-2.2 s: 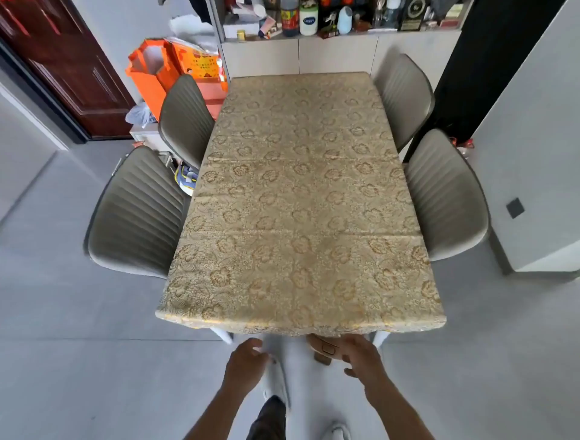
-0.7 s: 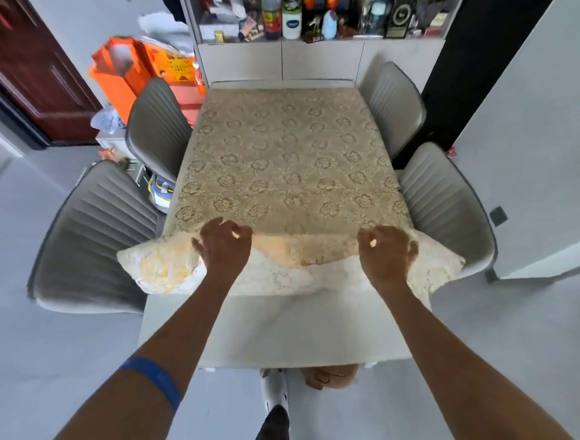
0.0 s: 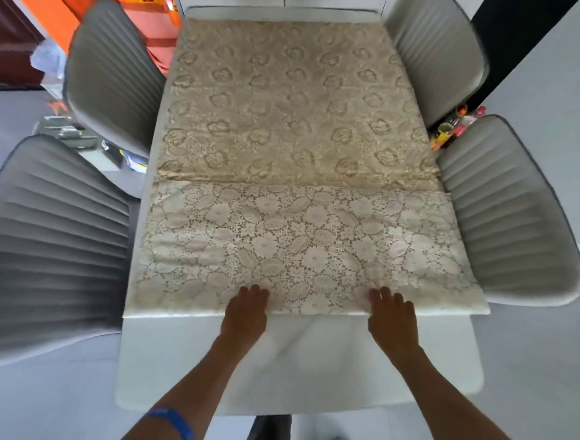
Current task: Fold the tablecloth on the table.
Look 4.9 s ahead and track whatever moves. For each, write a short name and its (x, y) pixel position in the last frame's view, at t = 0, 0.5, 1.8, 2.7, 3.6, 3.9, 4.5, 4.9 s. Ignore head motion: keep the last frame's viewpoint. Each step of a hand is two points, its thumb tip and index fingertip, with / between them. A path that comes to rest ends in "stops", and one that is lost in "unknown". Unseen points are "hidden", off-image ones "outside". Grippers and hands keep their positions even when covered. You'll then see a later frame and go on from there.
gold and cream floral lace tablecloth: (299, 172) (296, 230) (296, 234) (291, 189) (299, 222) (297, 227) stops
left hand: (253, 321)/(260, 301) (247, 411)/(257, 392) (240, 269)/(248, 258) (252, 300)/(261, 272) (261, 369)/(266, 353) (259, 333)/(264, 318) (262, 182)/(268, 173) (272, 175)/(268, 160)
right hand: (389, 327)/(383, 308) (403, 439)/(394, 411) (384, 271)/(375, 262) (361, 288)/(355, 266) (384, 357)/(381, 344) (382, 325)/(375, 321) (351, 179)/(346, 167) (353, 175)/(358, 156)

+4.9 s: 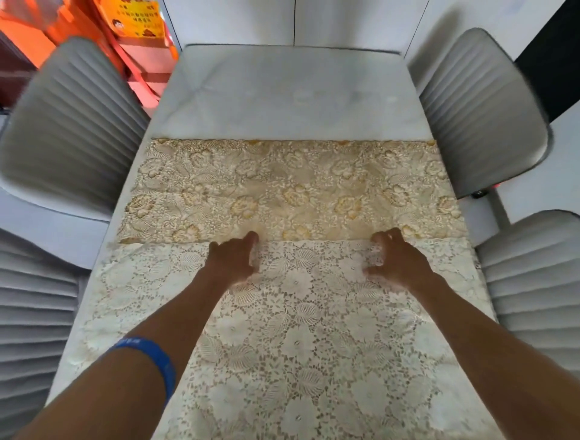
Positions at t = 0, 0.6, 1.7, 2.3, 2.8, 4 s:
left hand: (257, 264)/(254, 243) (237, 266)/(235, 248) (293, 352)/(289, 305) outside/(416, 377) outside outside/(556, 247)
right hand: (364, 271)/(372, 243) (402, 263)/(400, 261) (362, 356)/(356, 316) outside/(516, 395) outside outside

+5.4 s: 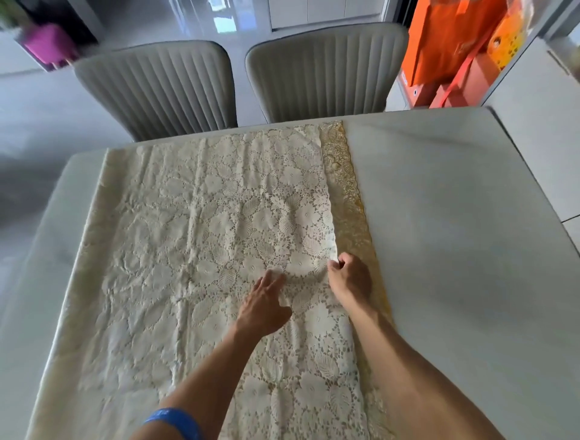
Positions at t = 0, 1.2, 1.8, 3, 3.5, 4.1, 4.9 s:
gold and cream floral lace tablecloth: (222, 281) (238, 288) (238, 288) (238, 288) (238, 288) (238, 288) (221, 273)
left hand: (284, 304)/(290, 272) (240, 375)/(246, 328) outside/(78, 383) outside outside (53, 220)/(82, 210) (80, 216)/(96, 213)
right hand: (338, 259)/(339, 271) (321, 362)/(340, 334) outside outside outside (43, 307)/(78, 301) (31, 325)/(35, 319)

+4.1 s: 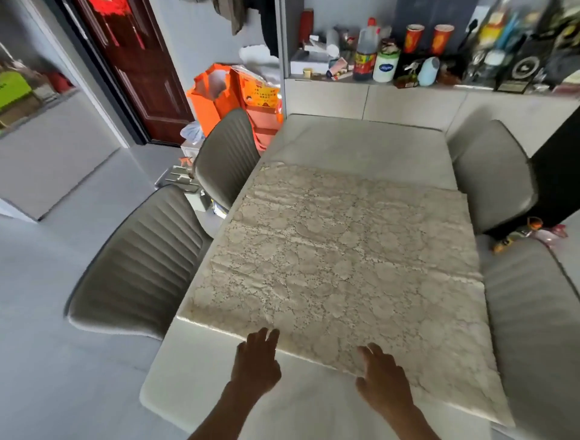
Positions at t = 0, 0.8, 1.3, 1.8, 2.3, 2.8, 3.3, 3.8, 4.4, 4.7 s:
gold and cream floral lace tablecloth: (349, 263) (333, 278) (314, 326) (316, 290) (318, 288) (319, 312) (321, 344) (316, 348) (321, 316) (325, 310)
left hand: (273, 355)/(275, 323) (250, 370)/(253, 353) (210, 436)/(212, 429) (237, 289)/(248, 278) (269, 359)/(280, 335) (276, 393)/(281, 379) (266, 435)/(274, 419) (253, 343)/(261, 332) (268, 250)/(273, 251) (271, 244)/(274, 242)
right hand: (359, 375)/(358, 344) (363, 427)/(359, 415) outside (412, 340)/(415, 325) (377, 399)/(375, 369) outside outside (407, 405)/(403, 394) (429, 299)/(422, 296) (425, 278)/(425, 279)

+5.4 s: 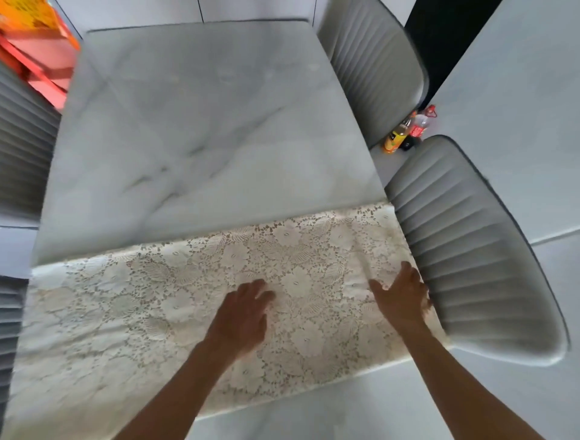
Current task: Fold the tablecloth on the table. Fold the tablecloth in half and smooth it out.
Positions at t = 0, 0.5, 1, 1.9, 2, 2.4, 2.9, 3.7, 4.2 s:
gold and cream floral lace tablecloth: (227, 313) (247, 311) (255, 363) hidden hidden hidden hidden hidden hidden
left hand: (265, 311)/(275, 290) (306, 341)/(319, 295) (409, 314)/(462, 263) unknown
right hand: (371, 283)/(405, 267) (424, 321)/(437, 320) (462, 331)/(436, 307) unknown

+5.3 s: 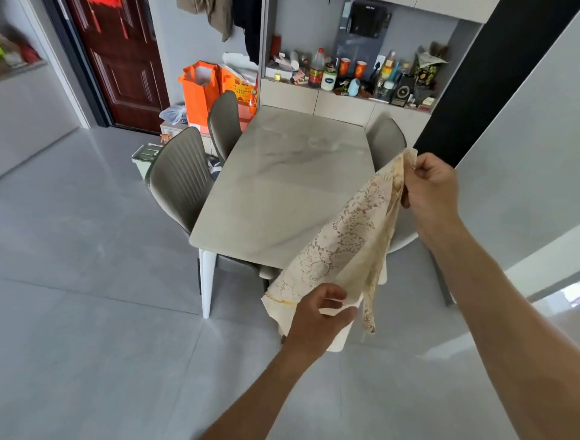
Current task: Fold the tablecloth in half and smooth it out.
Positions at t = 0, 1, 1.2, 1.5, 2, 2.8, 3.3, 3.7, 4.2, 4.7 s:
gold and cream floral lace tablecloth: (340, 263) (361, 254) (353, 257) (331, 255) (346, 250) (360, 320) (358, 312) (367, 289) (343, 270) (362, 269)
left hand: (358, 313)/(348, 301) (325, 265)/(315, 270) (296, 244)/(290, 240) (270, 201)/(267, 187) (272, 215)/(271, 211) (331, 305)/(330, 302) (329, 312)/(334, 309) (323, 298)/(328, 299) (279, 238)/(285, 231) (288, 231)/(291, 224)
right hand: (400, 154)/(398, 170) (428, 161)/(428, 174) (424, 175)/(426, 187) (414, 190)/(423, 201) (436, 193)/(444, 196) (401, 222)/(406, 223) (419, 221)/(420, 225) (418, 211)/(423, 215) (432, 214)/(435, 214) (441, 214)/(448, 215)

